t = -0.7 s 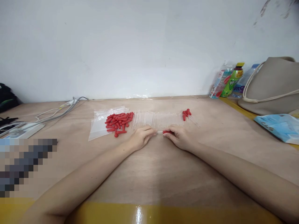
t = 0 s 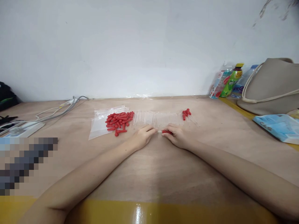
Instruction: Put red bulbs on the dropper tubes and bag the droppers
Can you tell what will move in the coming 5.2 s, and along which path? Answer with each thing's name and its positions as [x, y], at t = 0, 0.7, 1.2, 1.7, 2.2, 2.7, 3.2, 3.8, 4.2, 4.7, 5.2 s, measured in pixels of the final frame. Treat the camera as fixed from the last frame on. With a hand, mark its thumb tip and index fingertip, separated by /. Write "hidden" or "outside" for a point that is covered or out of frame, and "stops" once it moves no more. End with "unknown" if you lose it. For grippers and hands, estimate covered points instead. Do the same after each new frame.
red rubber bulb: [166, 132] [167, 131] [167, 128] [192, 100] [191, 109] [191, 110] [205, 115] [228, 122] [228, 122] [228, 122] hidden
clear glass dropper tube: [155, 132] [156, 133] [155, 131] [196, 106] [196, 115] [197, 118] [206, 122] [222, 129] [236, 135] [236, 135] hidden
red rubber bulb: [184, 116] [184, 116] [184, 116] [184, 116] [184, 116] [184, 116] [184, 117] [185, 114] [184, 113] [174, 121] [174, 122]
left hand: [154, 133]/[159, 132] [157, 134]/[158, 133] [158, 133]/[159, 131] [158, 133]/[159, 126] [158, 133]/[159, 129] [157, 133]/[158, 129] [157, 133]/[158, 129] [157, 133]/[158, 130] [152, 126]/[152, 124] [159, 118]/[156, 118] [159, 118]/[156, 117]
right hand: [164, 134]/[162, 134] [165, 134]/[164, 134] [164, 131]/[161, 130] [187, 102]/[187, 101] [189, 109]/[191, 107] [192, 110]/[191, 112] [183, 115]/[184, 114] [182, 117]/[184, 114] [183, 108]/[184, 108] [174, 122]/[171, 120] [174, 123]/[170, 122]

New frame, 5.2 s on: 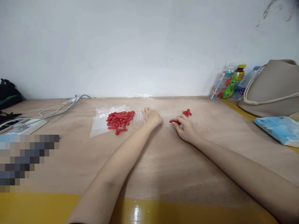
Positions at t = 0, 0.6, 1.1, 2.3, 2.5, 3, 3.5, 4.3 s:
red rubber bulb: [174, 121] [170, 125] [170, 128] [169, 130] [169, 131] [169, 131] [167, 132] [167, 132]
clear glass dropper tube: [156, 118] [157, 126] [158, 128] [159, 129] [158, 130] [159, 130] [157, 131] [156, 132]
left hand: [160, 117]/[156, 117] [153, 129]/[156, 127] [155, 129]/[161, 127] [153, 130]/[161, 128] [152, 130]/[161, 129] [151, 131]/[160, 129] [153, 131]/[160, 130] [156, 133]/[159, 132]
right hand: [174, 123]/[170, 122] [170, 127]/[165, 126] [168, 131]/[163, 129] [167, 133]/[166, 134] [167, 133]/[165, 135] [166, 134]/[164, 133] [166, 134]/[163, 133] [164, 134]/[162, 134]

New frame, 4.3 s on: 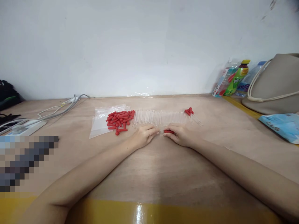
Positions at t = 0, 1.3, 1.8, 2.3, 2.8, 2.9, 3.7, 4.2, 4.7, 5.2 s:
red rubber bulb: hidden hidden [276, 179] [216, 134] [193, 107] [193, 109] stops
clear glass dropper tube: hidden hidden [249, 162] [210, 120] [202, 112] [200, 115] [197, 119] stops
red rubber bulb: [168, 131] [188, 107] stops
clear glass dropper tube: [157, 132] [190, 115] [189, 118] stops
left hand: [158, 133]/[160, 131] [158, 132]/[161, 130] [159, 132]/[161, 131] [158, 132]/[161, 132] [159, 132]/[161, 132] [159, 132]/[161, 132] [159, 132]/[161, 132] [157, 128]/[158, 125] [146, 123]/[146, 121] [143, 120]/[142, 118]
right hand: [165, 134]/[164, 133] [186, 108]/[188, 105] [234, 155]/[233, 149] [207, 117]/[209, 117] [201, 113]/[199, 114] [200, 115]/[199, 116] [196, 116]/[195, 114] [194, 114]/[194, 114] [178, 118]/[181, 121] [179, 119]/[180, 120]

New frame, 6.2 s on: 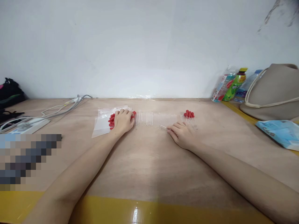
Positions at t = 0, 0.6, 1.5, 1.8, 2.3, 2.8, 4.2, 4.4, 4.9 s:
red rubber bulb: [134, 114] [134, 114] [156, 128] [156, 130] [155, 131] [155, 134] [178, 114] stops
clear glass dropper tube: [167, 128] [167, 129] [167, 129] [166, 130] [166, 131] [166, 134] [180, 122] stops
red rubber bulb: hidden [130, 138] [130, 138] [130, 138] [130, 138] [130, 138] [131, 142] [132, 142] [150, 128]
clear glass dropper tube: hidden hidden hidden hidden hidden hidden hidden [180, 122] [179, 114]
left hand: [133, 118]/[133, 117] [131, 113]/[136, 111] [158, 130]/[159, 129] [158, 131]/[159, 131] [158, 132]/[159, 133] [159, 135]/[159, 134] [141, 136]/[136, 131] [137, 137]/[137, 131] [153, 132]/[155, 128]
right hand: [169, 131]/[168, 130] [169, 130]/[168, 131] [169, 131]/[167, 131] [168, 132]/[165, 131] [167, 131]/[164, 131] [164, 133]/[164, 136] [182, 121]/[184, 123] [180, 122]/[182, 124] [177, 116]/[181, 119]

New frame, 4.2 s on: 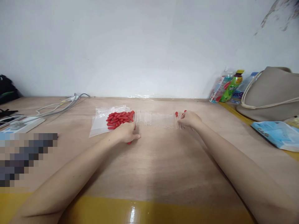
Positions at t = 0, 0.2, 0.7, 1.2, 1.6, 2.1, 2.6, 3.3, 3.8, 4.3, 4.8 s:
red rubber bulb: [129, 142] [130, 142] [149, 128] [149, 133] [153, 130] [154, 131] [155, 135] [155, 135] [178, 109] [177, 114] [176, 114]
clear glass dropper tube: hidden [178, 122] [177, 115] [165, 131] [164, 131] [165, 133] [167, 136] [167, 135] [184, 116] [181, 121] [178, 121]
left hand: [139, 136]/[134, 131] [136, 136]/[135, 131] [151, 132]/[154, 128] [153, 134]/[152, 135] [155, 131]/[156, 130] [156, 132]/[157, 132] [158, 137]/[159, 137] [158, 137]/[159, 136] [156, 136]/[157, 132] [156, 136]/[157, 134] [156, 136]/[157, 135]
right hand: [180, 121]/[182, 123] [178, 122]/[180, 124] [176, 116]/[179, 119] [169, 134]/[164, 131] [169, 134]/[164, 132] [168, 136]/[163, 134] [169, 136]/[167, 138] [165, 136]/[166, 140] [181, 114]/[183, 119] [177, 117]/[180, 121] [181, 120]/[183, 123]

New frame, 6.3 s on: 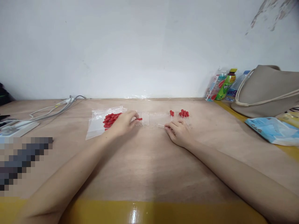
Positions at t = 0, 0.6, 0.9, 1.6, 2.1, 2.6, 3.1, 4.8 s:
red rubber bulb: [139, 119] [152, 129] [152, 133] [151, 136] [152, 135] [175, 112] stops
clear glass dropper tube: [164, 126] [162, 131] [162, 133] [163, 136] [164, 133] [179, 119] stops
left hand: [137, 121]/[139, 121] [154, 131]/[155, 131] [154, 134]/[155, 135] [156, 138]/[156, 138] [156, 138]/[155, 130] [154, 137]/[155, 131] [154, 137]/[155, 133] [135, 135]/[136, 133]
right hand: [167, 128]/[165, 128] [165, 133]/[163, 133] [165, 134]/[162, 134] [161, 135]/[163, 139] [163, 133]/[164, 137] [177, 114]/[180, 118] [177, 114]/[180, 118] [168, 129]/[166, 129]

